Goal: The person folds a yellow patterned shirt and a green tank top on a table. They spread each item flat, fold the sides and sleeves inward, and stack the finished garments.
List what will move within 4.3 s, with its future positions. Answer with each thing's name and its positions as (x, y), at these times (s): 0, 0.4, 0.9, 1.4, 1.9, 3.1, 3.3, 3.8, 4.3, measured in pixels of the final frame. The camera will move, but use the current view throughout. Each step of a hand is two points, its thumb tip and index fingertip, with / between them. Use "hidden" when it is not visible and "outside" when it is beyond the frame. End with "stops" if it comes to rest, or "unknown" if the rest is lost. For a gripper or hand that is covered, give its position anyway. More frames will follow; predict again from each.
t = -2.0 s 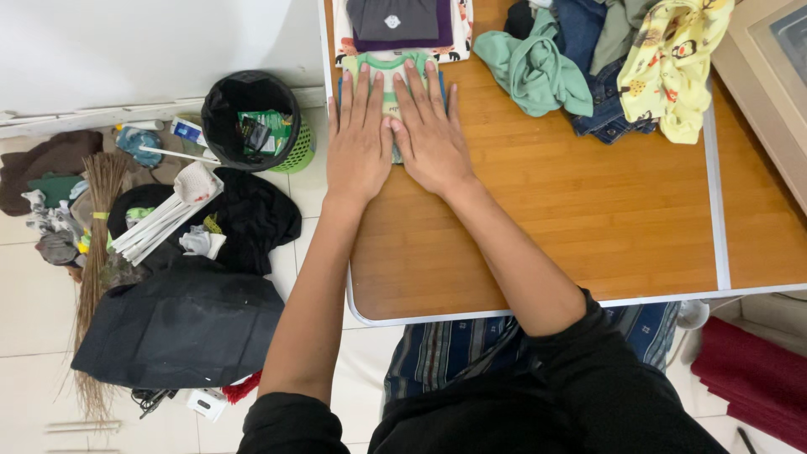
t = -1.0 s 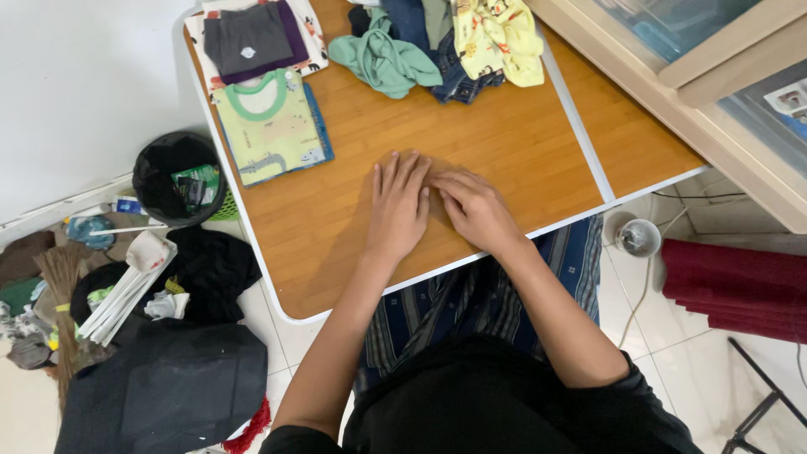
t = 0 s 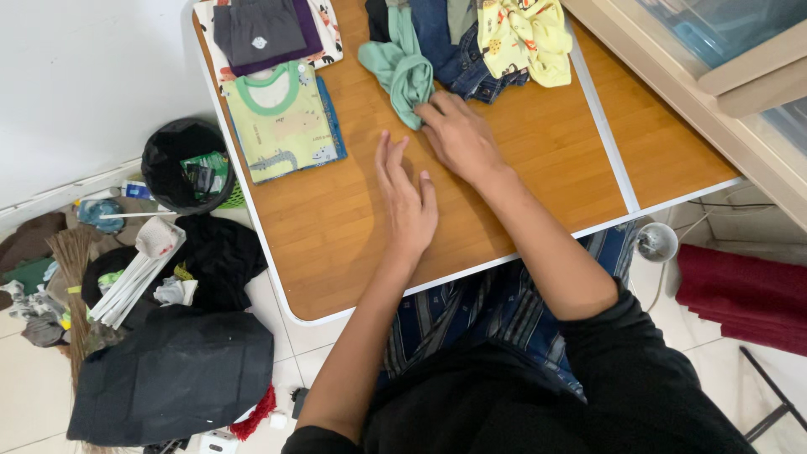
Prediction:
mint green tank top: (402, 71) (474, 156) (505, 197) (510, 191) (490, 224) (450, 229) (452, 227) (464, 245) (452, 236)
left hand: (424, 175)/(404, 138) (459, 186)/(457, 148) (505, 213)/(498, 177) (500, 225)/(494, 207) (454, 195)/(469, 195) (418, 202)/(415, 171) (407, 199)/(404, 171) (467, 225)/(472, 216) (403, 206)/(394, 206)
right hand: (425, 130)/(419, 110) (487, 211)/(487, 194) (513, 242)/(502, 222) (517, 229)/(525, 219) (547, 212)/(565, 189) (506, 209)/(509, 207) (516, 201)/(509, 201) (490, 248)/(500, 198) (544, 209)/(544, 198)

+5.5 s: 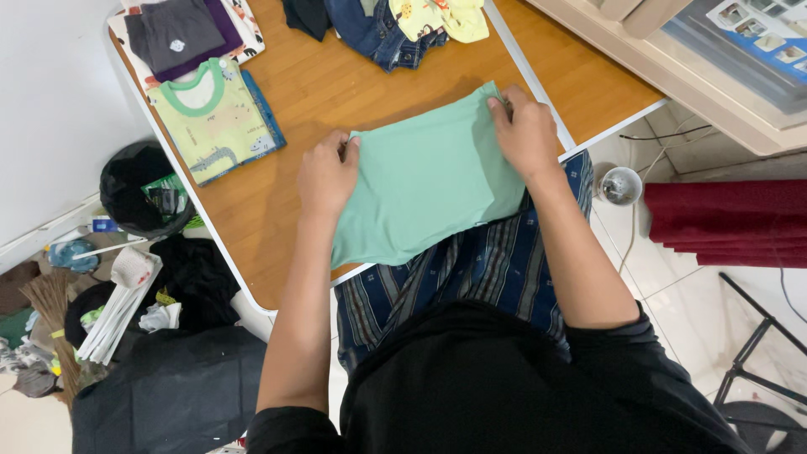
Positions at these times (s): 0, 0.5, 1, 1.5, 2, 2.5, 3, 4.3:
mint green tank top: (426, 179) (423, 174) (424, 164) (426, 163) (430, 167) (414, 140) (413, 144) (413, 150)
left hand: (358, 142)/(352, 148) (403, 163)/(391, 132) (402, 151)/(388, 109) (401, 154)/(389, 111) (403, 156)/(393, 112) (391, 126)/(383, 84) (401, 168)/(390, 128) (316, 163)/(319, 149)
right hand: (491, 101)/(503, 102) (428, 160)/(426, 126) (441, 126)/(444, 85) (434, 131)/(439, 82) (452, 130)/(464, 81) (443, 102)/(455, 57) (432, 148)/(436, 102) (398, 157)/(397, 111)

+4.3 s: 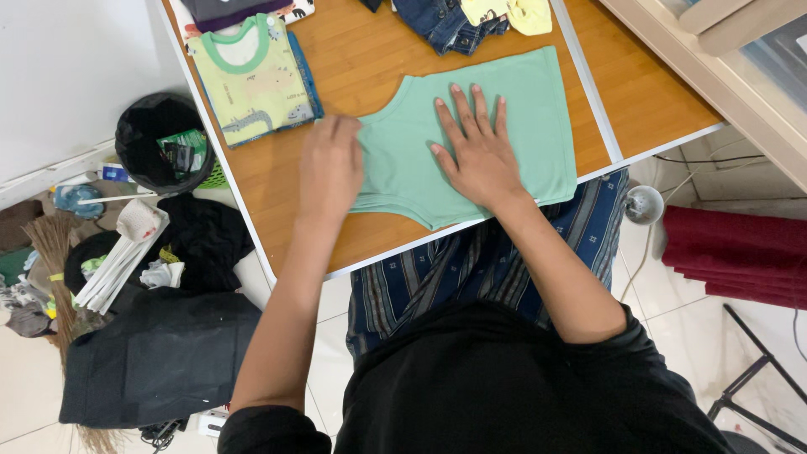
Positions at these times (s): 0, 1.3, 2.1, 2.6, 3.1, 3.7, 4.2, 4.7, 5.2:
left hand: (350, 141)/(356, 128) (338, 158)/(335, 125) (326, 177)/(316, 171) (349, 196)/(329, 174) (343, 188)/(335, 181) (336, 207)/(339, 186) (343, 202)/(339, 191) (330, 208)/(334, 194) (355, 216)/(357, 194)
right hand: (434, 147)/(440, 100) (438, 145)/(444, 100) (439, 170)/(442, 128) (439, 170)/(442, 129) (388, 224)/(377, 206) (380, 228)/(384, 194) (407, 219)/(401, 179) (456, 199)/(459, 156) (439, 204)/(440, 159)

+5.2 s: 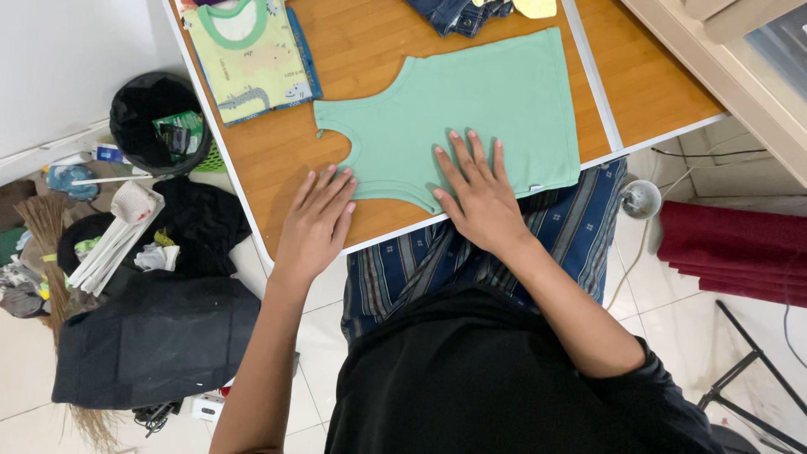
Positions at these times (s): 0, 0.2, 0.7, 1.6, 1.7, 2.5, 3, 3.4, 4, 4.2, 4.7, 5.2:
left hand: (352, 203)/(354, 180) (356, 161)/(355, 142) (362, 157)/(348, 116) (432, 104)/(423, 57) (429, 105)/(426, 58) (440, 145)/(432, 100) (369, 138)/(376, 107) (309, 167)/(305, 157) (324, 177)/(312, 182) stops
right hand: (437, 192)/(439, 147) (457, 158)/(459, 125) (499, 126)/(516, 80) (493, 93)/(511, 49) (482, 118)/(488, 78) (483, 146)/(498, 98) (487, 152)/(490, 116) (489, 151)/(485, 126) (464, 162)/(459, 140) (483, 162)/(479, 139) (455, 174)/(447, 152) (417, 192)/(406, 170)

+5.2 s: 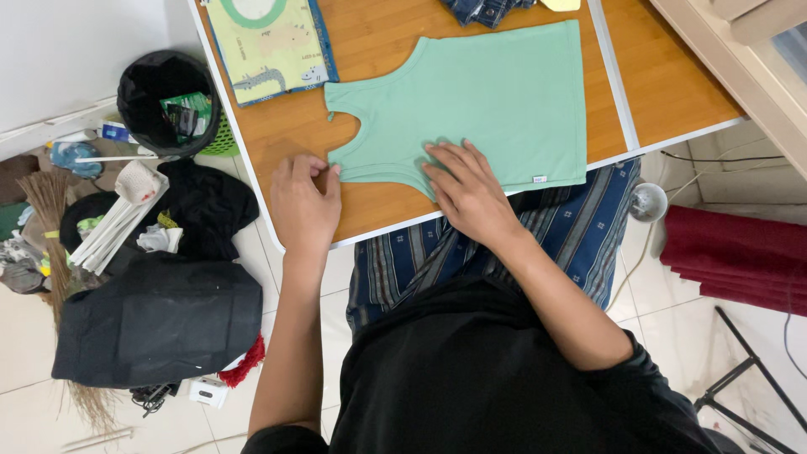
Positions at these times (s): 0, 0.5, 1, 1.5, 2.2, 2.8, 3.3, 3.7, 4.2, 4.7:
mint green tank top: (464, 111) (464, 111) (464, 111) (474, 112) (480, 113) (484, 111) (484, 112) (504, 109) (521, 109) (518, 111)
left hand: (335, 169)/(321, 170) (392, 194)/(388, 185) (438, 207)/(439, 192) (439, 202)/(438, 191) (359, 190)/(363, 158) (340, 119)/(331, 119) (347, 114)/(338, 117) (399, 73)/(403, 68) (495, 44)/(495, 44) (501, 46)/(497, 48)
right hand: (433, 188)/(423, 165) (525, 182)/(513, 159) (547, 188)/(543, 172) (468, 207)/(466, 192) (502, 136)/(526, 88) (419, 193)/(421, 183) (369, 203)/(372, 197) (445, 170)/(450, 164) (523, 146)/(529, 133) (533, 143)/(538, 131)

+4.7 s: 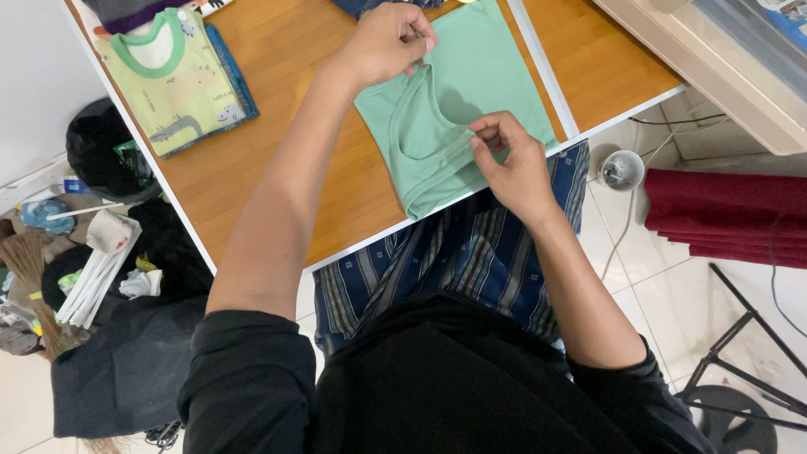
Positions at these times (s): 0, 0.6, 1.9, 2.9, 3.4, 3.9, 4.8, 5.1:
mint green tank top: (454, 111) (451, 111) (451, 111) (447, 134) (432, 159) (427, 167) (379, 134) (380, 129)
left hand: (430, 43)/(426, 45) (385, 16)/(402, 8) (426, 227)/(429, 179) (416, 222)/(418, 210) (374, 198)/(376, 200) (400, 252)/(408, 235) (344, 170)/(340, 129) (357, 186)/(342, 143)
right hand: (475, 142)/(478, 128) (483, 141)/(482, 129) (493, 184)/(492, 150) (472, 208)/(458, 179) (499, 213)/(470, 187) (484, 229)/(449, 214) (451, 158)/(456, 130) (468, 136)/(456, 104)

